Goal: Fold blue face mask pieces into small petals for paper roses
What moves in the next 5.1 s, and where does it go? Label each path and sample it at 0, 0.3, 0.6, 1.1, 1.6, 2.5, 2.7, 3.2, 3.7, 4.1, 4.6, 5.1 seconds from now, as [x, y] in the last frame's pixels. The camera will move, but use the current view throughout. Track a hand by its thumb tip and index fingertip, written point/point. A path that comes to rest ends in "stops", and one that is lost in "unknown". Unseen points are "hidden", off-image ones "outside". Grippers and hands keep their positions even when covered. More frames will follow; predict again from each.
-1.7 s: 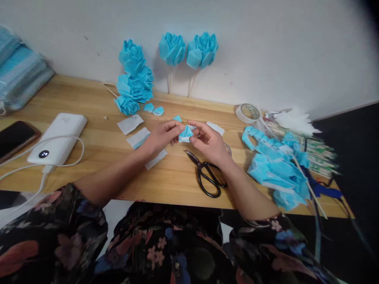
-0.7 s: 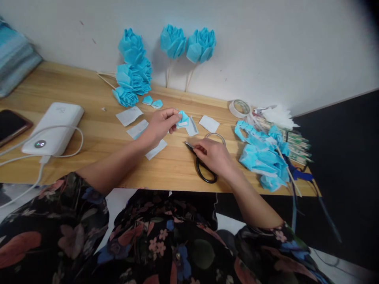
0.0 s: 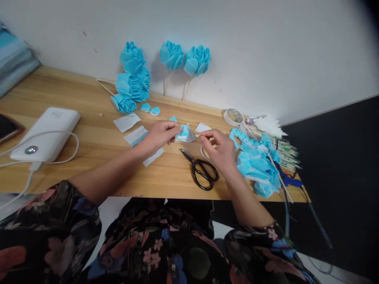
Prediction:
left hand: [183, 129]/[177, 137] [181, 128]/[176, 137] [181, 129]/[178, 137] [180, 131]/[178, 138] [180, 129]/[176, 138] [182, 129]/[178, 137] [183, 130]/[178, 139] [187, 135]/[181, 138] [185, 138]/[181, 140] [185, 125]/[180, 136] [185, 134]/[180, 138] [185, 131]/[181, 134]
right hand: [202, 137]/[198, 139] [192, 129]/[188, 131] [190, 132]/[186, 134] [189, 134]/[184, 134] [188, 134]/[183, 135] [191, 131]/[187, 123] [185, 136]/[183, 125] [186, 135]/[183, 124] [190, 130]/[185, 124] [191, 130]/[189, 123] [188, 131]/[185, 122] [189, 123]/[186, 117]

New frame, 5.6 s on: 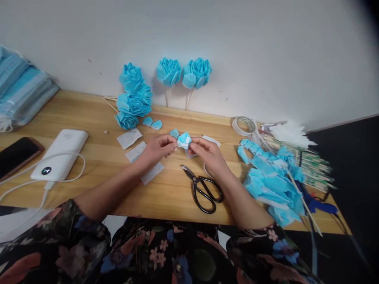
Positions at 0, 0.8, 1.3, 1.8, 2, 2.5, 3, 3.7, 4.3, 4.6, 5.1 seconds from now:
folded blue mask petal: [184, 141] [180, 148] [180, 151] [181, 153] [182, 153] [181, 150] [180, 149] [180, 151] [182, 147] stops
left hand: [179, 146]/[175, 147] [182, 147]/[176, 149] [182, 147]/[177, 151] [181, 153]/[177, 156] [182, 154]/[177, 157] [182, 150]/[178, 153] [181, 149]/[177, 152] [181, 149]/[177, 151] [181, 149]/[179, 152] stops
right hand: [190, 144]/[187, 145] [183, 152]/[187, 157] [183, 152]/[185, 155] [183, 151]/[186, 155] [185, 149]/[187, 155] [183, 153]/[186, 156] [184, 151]/[186, 156] [184, 150]/[186, 152] [185, 151]/[183, 157] stops

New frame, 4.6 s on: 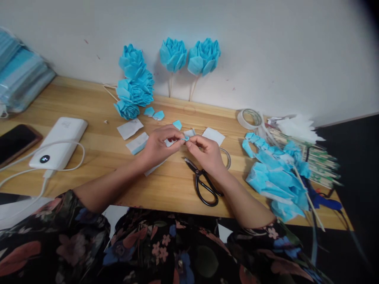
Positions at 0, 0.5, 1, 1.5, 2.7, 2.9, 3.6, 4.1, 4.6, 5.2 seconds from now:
folded blue mask petal: [186, 139] [186, 139] [185, 138] [186, 139] [185, 143] [184, 144] [184, 148] [185, 145] [185, 139] [189, 137]
right hand: [187, 143]/[188, 149] [188, 143]/[188, 149] [187, 144]/[184, 148] [188, 143]/[188, 151] [187, 143]/[187, 130] [186, 143]/[185, 131] [185, 146]/[183, 132] [186, 143]/[186, 130] [191, 143]/[191, 152] [190, 142]/[191, 150]

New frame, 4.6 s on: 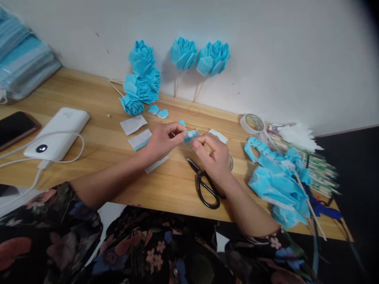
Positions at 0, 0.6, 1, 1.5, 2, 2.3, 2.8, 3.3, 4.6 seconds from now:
folded blue mask petal: [190, 137] [194, 135] [194, 136] [194, 135] [194, 135] [189, 136] [181, 127] [182, 128] [186, 138]
tiny white tape backing: hidden hidden hidden hidden hidden [193, 139] [187, 143] [176, 163] [174, 164]
left hand: [188, 134]/[186, 138] [190, 138]/[192, 143] [190, 138]/[191, 143] [190, 138]/[190, 144] [190, 138]/[190, 144] [187, 132]/[185, 138] [179, 120]/[175, 127] [180, 120]/[176, 127] [186, 128]/[181, 137]
right hand: [196, 141]/[196, 150] [195, 141]/[195, 149] [195, 142]/[195, 149] [195, 142]/[195, 149] [195, 142]/[195, 149] [195, 142]/[194, 148] [190, 146]/[188, 153] [180, 163]/[186, 171] [195, 140]/[190, 138]

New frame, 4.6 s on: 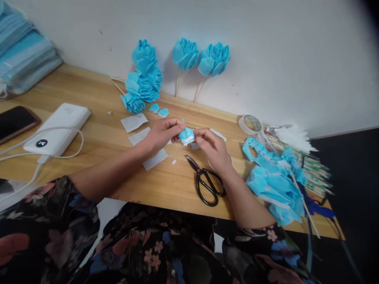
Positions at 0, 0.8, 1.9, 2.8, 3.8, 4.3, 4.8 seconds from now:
folded blue mask petal: [187, 136] [197, 127] [192, 128] [193, 130] [192, 130] [193, 127] [194, 127]
left hand: [187, 126]/[182, 135] [188, 129]/[185, 134] [190, 136]/[186, 138] [184, 135]/[185, 138] [184, 135]/[183, 139] [184, 125]/[182, 131] [186, 127]/[181, 136]
right hand: [196, 138]/[191, 136] [201, 134]/[200, 136] [193, 139]/[188, 139] [193, 139]/[188, 141] [194, 140]/[188, 140] [197, 135]/[194, 137] [198, 134]/[195, 137]

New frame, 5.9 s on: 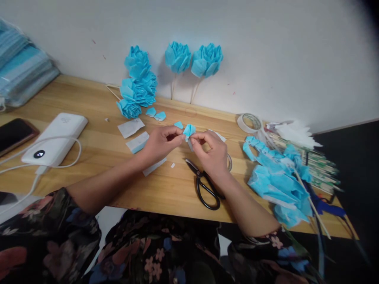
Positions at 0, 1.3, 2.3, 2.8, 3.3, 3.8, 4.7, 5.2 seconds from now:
folded blue mask petal: [189, 132] [187, 111] [181, 113] stops
white rectangular mask piece: [192, 144] [192, 144] [192, 144] [192, 144] [193, 139] [185, 126] [177, 145] [181, 133]
left hand: [186, 137]/[182, 143] [156, 106]/[162, 105] [157, 109]/[164, 107] [170, 124]/[174, 129] [176, 137]/[170, 144] [185, 128]/[190, 123] [185, 140]/[184, 141] [183, 140]/[187, 125]
right hand: [194, 140]/[191, 144] [194, 116]/[196, 108] [189, 118]/[188, 119] [201, 126]/[202, 133] [200, 135]/[199, 137] [193, 118]/[196, 125] [190, 137]/[187, 119] [188, 135]/[186, 122]

